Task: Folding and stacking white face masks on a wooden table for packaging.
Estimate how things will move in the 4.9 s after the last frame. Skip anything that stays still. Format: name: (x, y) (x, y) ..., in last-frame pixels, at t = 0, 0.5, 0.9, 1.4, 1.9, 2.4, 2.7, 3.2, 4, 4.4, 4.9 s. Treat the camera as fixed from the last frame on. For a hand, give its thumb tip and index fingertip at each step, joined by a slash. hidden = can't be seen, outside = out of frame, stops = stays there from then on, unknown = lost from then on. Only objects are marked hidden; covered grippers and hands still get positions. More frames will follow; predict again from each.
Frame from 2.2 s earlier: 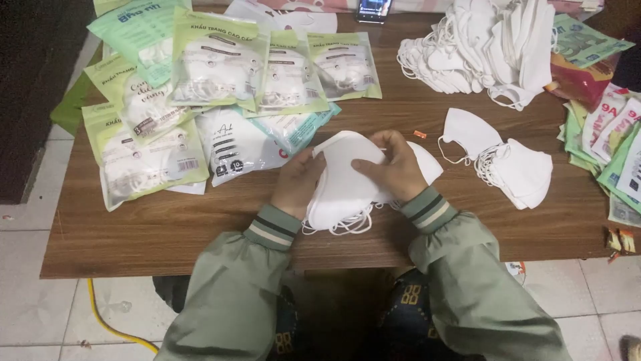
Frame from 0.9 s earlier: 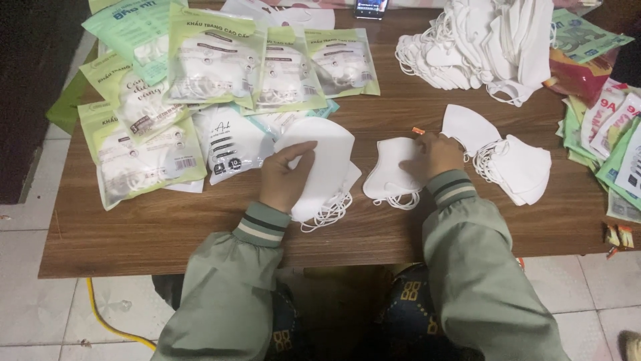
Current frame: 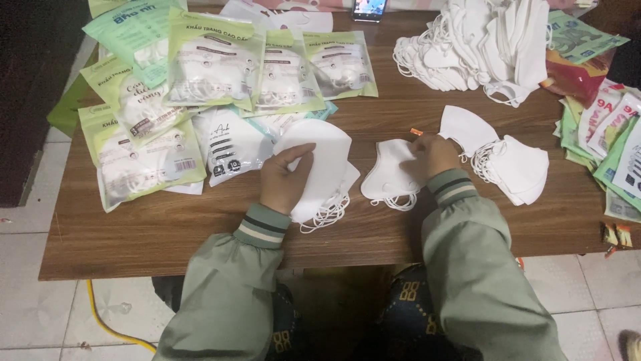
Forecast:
stack of white face masks: (317, 168) (317, 161) (310, 164) (279, 142) (290, 147) (322, 185) (324, 182) (322, 177) (352, 212) (323, 181) (311, 183)
white folded face mask: (393, 168) (360, 186) (315, 162) (284, 142) (302, 147) hidden hidden hidden hidden hidden hidden
small bunch of white face masks: (338, 189) (338, 189) (338, 189) (317, 187) (375, 173) (426, 153) stops
left hand: (310, 152)/(314, 143) (342, 157)/(335, 151) (307, 148)/(303, 149) (272, 140)/(269, 132) (282, 136)/(280, 131) (334, 165)/(316, 153) (304, 135)/(299, 154) (296, 128)/(300, 151) (353, 179)/(340, 149) (314, 133)/(313, 146) (279, 140)/(295, 144)
right hand: (409, 162)/(411, 151) (375, 180)/(375, 154) (354, 149)/(361, 135) (313, 187)/(326, 150) (380, 164)/(379, 140) (335, 192)/(325, 160) (326, 198)/(326, 175) (330, 187)/(336, 170) (346, 189)/(336, 166) (375, 144)/(362, 118) (361, 161)/(350, 135)

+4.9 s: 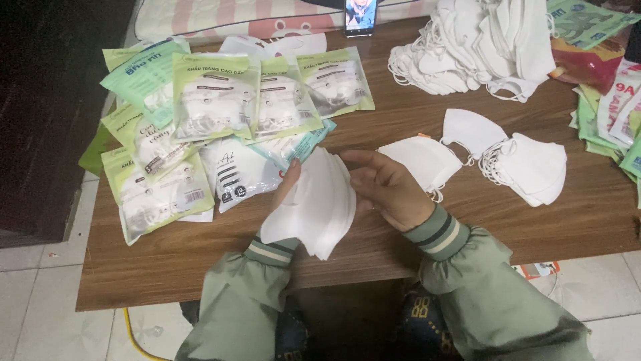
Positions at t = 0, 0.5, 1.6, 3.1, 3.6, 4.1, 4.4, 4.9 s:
left hand: (285, 162)/(302, 163) (284, 165)/(301, 166) (287, 167)/(303, 169) (293, 163)/(307, 166) (294, 163)/(308, 166) (297, 164)/(311, 167) stops
right hand: (354, 181)/(343, 156) (348, 186)/(337, 183) (349, 193)/(336, 176) (352, 195)/(339, 177) (357, 191)/(340, 180) (349, 193)/(338, 166) (355, 190)/(336, 183) (354, 191)/(339, 165)

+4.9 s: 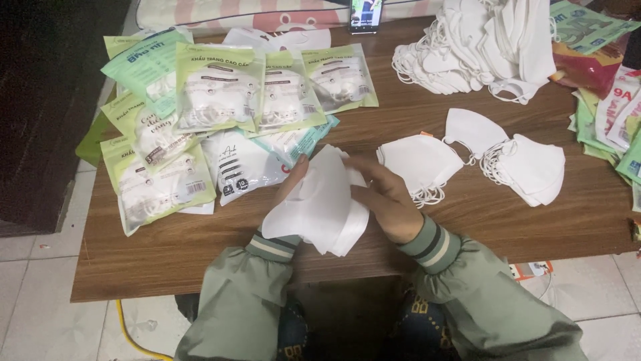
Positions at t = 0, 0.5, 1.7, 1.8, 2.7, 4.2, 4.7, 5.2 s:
stack of white face masks: (322, 203) (322, 203) (319, 202) (319, 202) (318, 202) (316, 200) (329, 211) (332, 158)
left hand: (300, 159)/(312, 164) (301, 160)/(313, 165) (306, 158)/(316, 165) (305, 159)/(316, 166) (309, 157)/(319, 165) (311, 158)/(321, 169) (322, 172)/(320, 181) (336, 184)/(336, 178)
right hand: (356, 185)/(342, 159) (351, 197)/(343, 169) (344, 222)/(340, 164) (345, 221)/(340, 165) (345, 221)/(339, 163) (347, 212)/(338, 165) (342, 210)/(327, 184) (356, 154)/(364, 140)

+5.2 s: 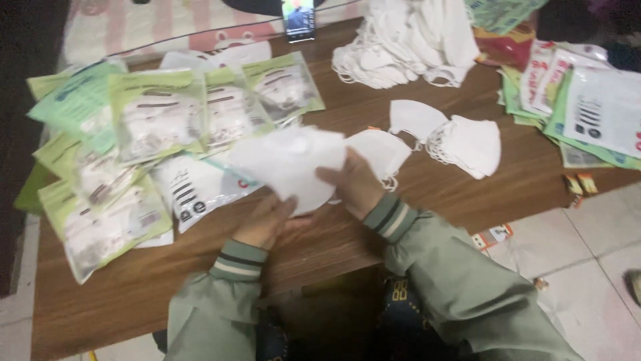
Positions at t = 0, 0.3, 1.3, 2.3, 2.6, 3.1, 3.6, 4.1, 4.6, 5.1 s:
stack of white face masks: (292, 168) (256, 182) (223, 164) (229, 161) (212, 161) (290, 164) (377, 140) (387, 150) (414, 133) (417, 141)
white 9A MASK plastic bag: (604, 112) (604, 112) (622, 134) (634, 80) (350, 137) (276, 210) (275, 192) (290, 199) (284, 195) (290, 214)
left hand: (297, 195)/(299, 188) (286, 181)/(275, 200) (245, 171)/(248, 166) (253, 169)/(248, 152) (237, 165)/(236, 159) (306, 193)/(303, 191) (302, 178)/(292, 158) (280, 166)/(285, 150) (331, 215)/(337, 190) (329, 232)/(322, 210)
right hand: (315, 164)/(323, 148) (338, 146)/(334, 131) (560, 160)/(574, 153) (612, 103)/(623, 97) (350, 156)/(348, 153) (302, 163)/(336, 155) (382, 145)/(387, 131) (390, 153)/(395, 138) (413, 133)/(423, 120) (420, 140)/(429, 125)

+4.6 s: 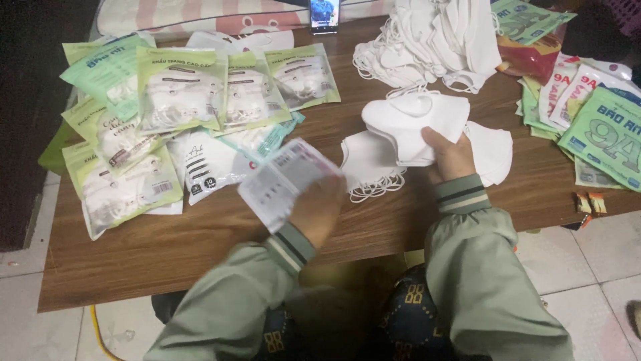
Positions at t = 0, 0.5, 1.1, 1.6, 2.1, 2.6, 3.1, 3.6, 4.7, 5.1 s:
stack of white face masks: (419, 124) (422, 132) (345, 194) (344, 210) (335, 198) (321, 190) (323, 191) (256, 97) (242, 90) (251, 94)
white 9A MASK plastic bag: (288, 185) (294, 205) (297, 214) (283, 210) (298, 192) (308, 195) (322, 194) (256, 97) (240, 91) (248, 95)
left hand: (335, 205)/(341, 181) (332, 223)/(325, 202) (329, 208)/(320, 201) (313, 194)/(311, 196) (324, 190)/(324, 187) (343, 210)/(344, 194) (299, 158)/(237, 117) (244, 125)/(233, 109) (235, 133)/(224, 97) (324, 188)/(318, 168)
right hand: (418, 123)/(428, 112) (425, 130)/(434, 116) (356, 197)/(360, 180) (353, 208)/(347, 189) (329, 200)/(330, 188) (329, 204)/(334, 202) (343, 169)/(346, 170) (393, 129)/(392, 126) (360, 174)/(366, 138) (366, 172)/(366, 148)

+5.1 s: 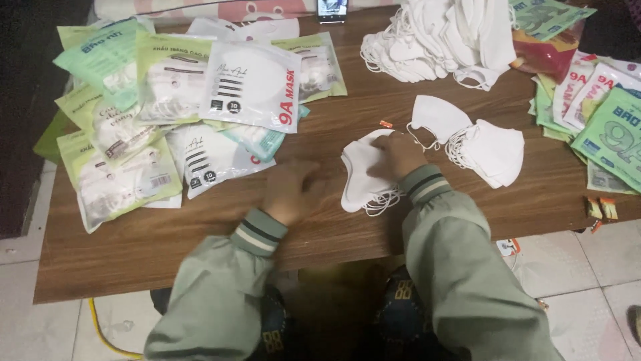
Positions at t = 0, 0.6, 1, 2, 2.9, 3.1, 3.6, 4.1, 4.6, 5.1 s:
white folded face mask: (369, 167) (377, 163) (341, 189) (310, 174) (323, 187) (322, 186) (308, 165) (310, 169) (307, 169) (317, 181)
white folded face mask: hidden hidden (391, 148) (374, 168) (332, 185) (331, 185) (309, 164) (311, 168) (309, 168) (318, 179)
white folded face mask: hidden hidden hidden hidden (396, 147) (396, 147) (396, 147) (396, 147) (368, 171) (330, 183)
left hand: (328, 185)/(322, 164) (319, 179)/(314, 169) (317, 167)/(321, 157) (290, 160)/(300, 155) (308, 163)/(316, 160) (311, 163)/(318, 160) (288, 156)/(293, 149) (291, 157)/(298, 150) (288, 154)/(295, 151) (305, 161)/(311, 161)
right hand: (372, 170)/(372, 144) (387, 144)/(387, 133) (352, 167)/(352, 162) (383, 161)/(382, 139) (350, 158)/(348, 156) (343, 160)/(341, 158) (372, 164)/(376, 140) (372, 169)/(384, 133) (384, 146)/(380, 136) (351, 165)/(346, 160)

